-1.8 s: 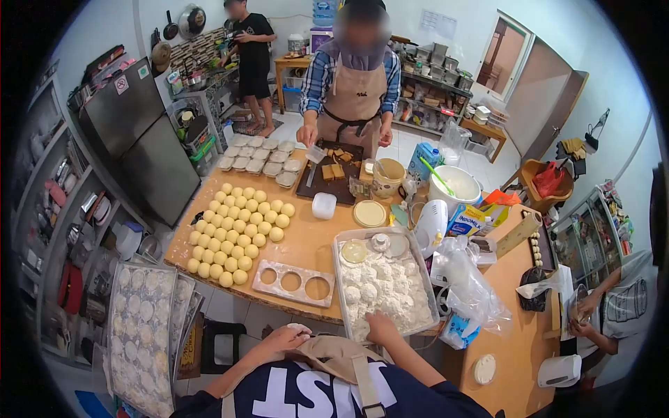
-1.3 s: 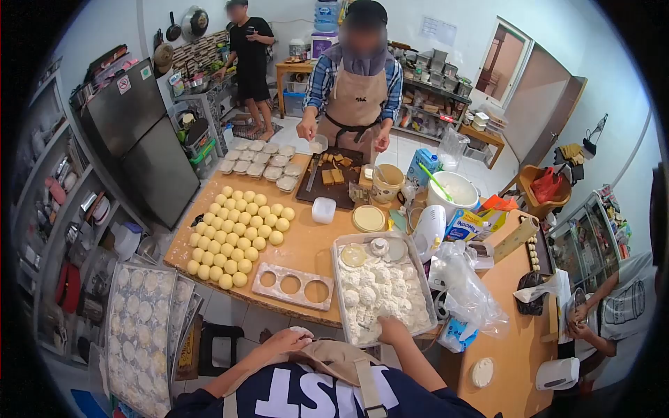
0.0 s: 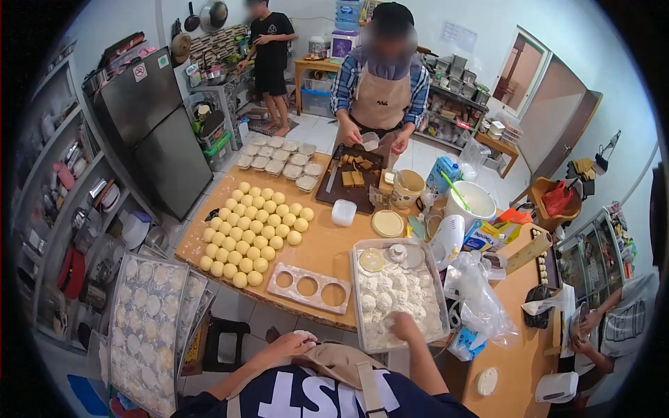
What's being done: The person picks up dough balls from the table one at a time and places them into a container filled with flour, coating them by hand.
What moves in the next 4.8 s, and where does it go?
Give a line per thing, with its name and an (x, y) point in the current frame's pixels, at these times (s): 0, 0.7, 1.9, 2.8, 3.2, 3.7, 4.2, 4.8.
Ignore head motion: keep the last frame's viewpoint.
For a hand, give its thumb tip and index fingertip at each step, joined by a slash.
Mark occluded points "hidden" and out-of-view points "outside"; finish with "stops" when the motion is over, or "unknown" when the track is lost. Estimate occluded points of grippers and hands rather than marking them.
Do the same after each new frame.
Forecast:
yellow dough ball: (209, 235) (209, 235) (206, 237) (189, 226) (267, 235) (390, 319) (384, 323) (384, 323)
left hand: (313, 346)/(314, 340) (250, 306)/(254, 301) (189, 312)/(193, 308) (190, 309)/(195, 307) (222, 298)/(226, 295) (299, 324)/(304, 319) (318, 337)/(319, 331) (319, 339)/(321, 333)
right hand: (391, 328)/(388, 319) (397, 305)/(408, 293) (207, 242)/(202, 234) (190, 223)/(180, 217) (268, 243)/(265, 227) (389, 326)/(392, 309) (381, 347)/(377, 337) (375, 340)/(372, 336)

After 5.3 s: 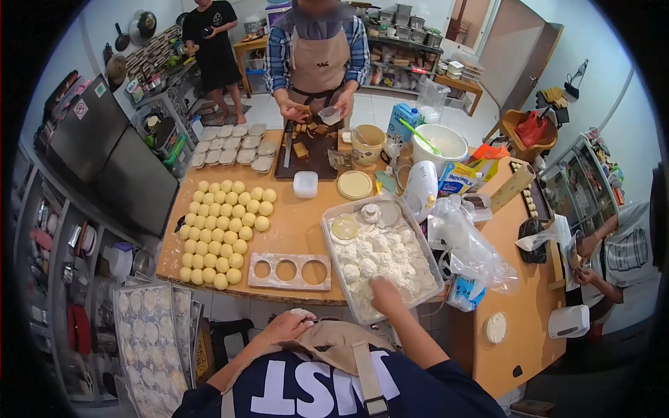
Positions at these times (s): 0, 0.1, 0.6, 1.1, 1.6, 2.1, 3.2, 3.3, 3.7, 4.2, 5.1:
right hand: (376, 297)/(372, 286) (371, 300)/(365, 289) (378, 290)/(377, 272) (383, 292)/(378, 281) (394, 296)/(388, 290) (370, 300)/(363, 291) (389, 286)/(391, 269) (376, 295)/(371, 279) (364, 293)/(359, 278) (394, 284)/(394, 270) (392, 285)/(389, 271)

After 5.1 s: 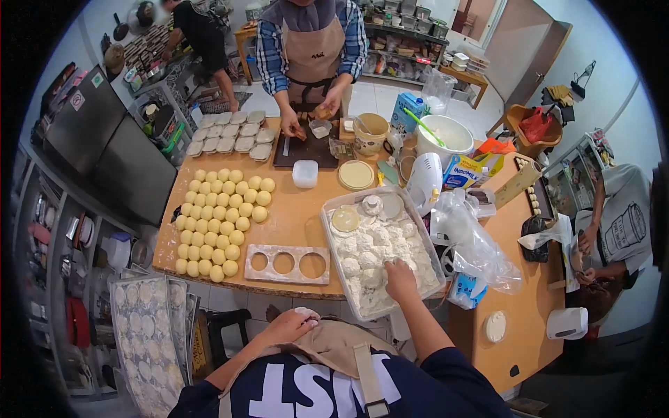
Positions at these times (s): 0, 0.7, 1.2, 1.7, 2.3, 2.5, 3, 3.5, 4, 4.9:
left hand: (315, 323)/(317, 318) (313, 323)/(314, 317) (313, 324)/(315, 317) (316, 325)/(317, 318) (311, 328)/(312, 321) (312, 327)/(314, 320) (311, 326)/(313, 319) (304, 318)/(305, 310) (238, 296)/(239, 289) (178, 315)/(184, 310)
right hand: (392, 281)/(390, 266) (391, 283)/(387, 267) (393, 284)/(391, 276) (392, 287)/(391, 277) (381, 301)/(379, 286) (366, 310)/(357, 297) (374, 299)/(372, 285) (392, 295)/(390, 284) (379, 280)/(383, 268) (181, 230)/(176, 219)

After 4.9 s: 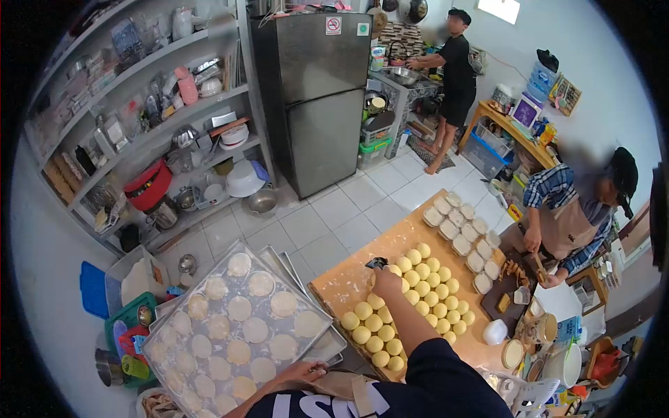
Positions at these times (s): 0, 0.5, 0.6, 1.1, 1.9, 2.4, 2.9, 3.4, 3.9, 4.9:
yellow dough ball: (380, 278) (379, 276) (379, 278) (443, 338) outside outside outside outside hidden hidden
left hand: (323, 374)/(326, 367) (321, 375)/(325, 369) (322, 376)/(324, 371) (374, 387)/(375, 379) outside outside outside outside outside (377, 365)/(377, 359)
right hand: (375, 287)/(378, 271) (378, 282)/(378, 267) (377, 279)/(380, 262) (439, 347)/(452, 331) outside outside outside outside outside (396, 281)/(394, 264)

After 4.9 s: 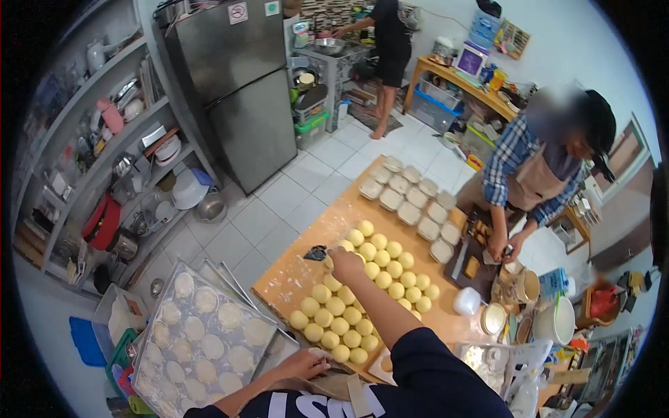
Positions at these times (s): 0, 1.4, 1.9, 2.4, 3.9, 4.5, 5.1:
yellow dough ball: (331, 261) (475, 393) outside outside outside outside hidden
left hand: (329, 367)/(329, 359) (399, 403)/(400, 393) outside outside outside outside/(419, 413) (340, 376)/(332, 340)
right hand: (336, 270)/(331, 252) (462, 398)/(476, 386) outside outside outside/(475, 417) (476, 417)/(480, 409) (364, 289)/(362, 272)

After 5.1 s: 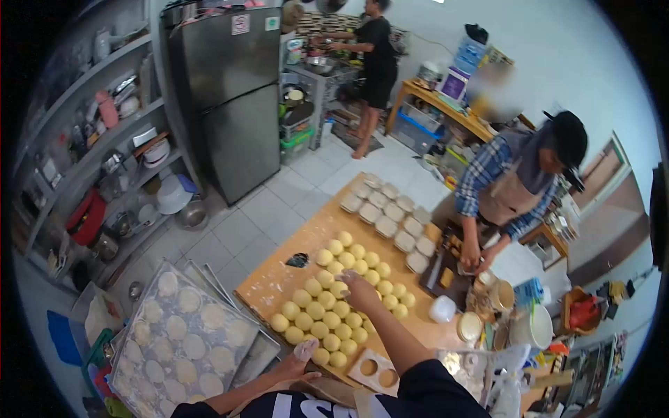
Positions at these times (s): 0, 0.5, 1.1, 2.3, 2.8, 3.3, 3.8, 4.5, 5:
yellow dough ball: (324, 257) (322, 256) (396, 313) outside outside outside outside outside outside
left hand: (322, 376)/(313, 341) (296, 363)/(284, 334) (341, 378)/(346, 350) outside outside/(418, 414) outside/(423, 416) outside outside outside
right hand: (343, 294)/(342, 277) (325, 265)/(318, 251) (394, 324)/(403, 303) (469, 404)/(476, 394) (461, 409)/(473, 400) outside/(464, 415) outside outside (463, 410)/(466, 406)

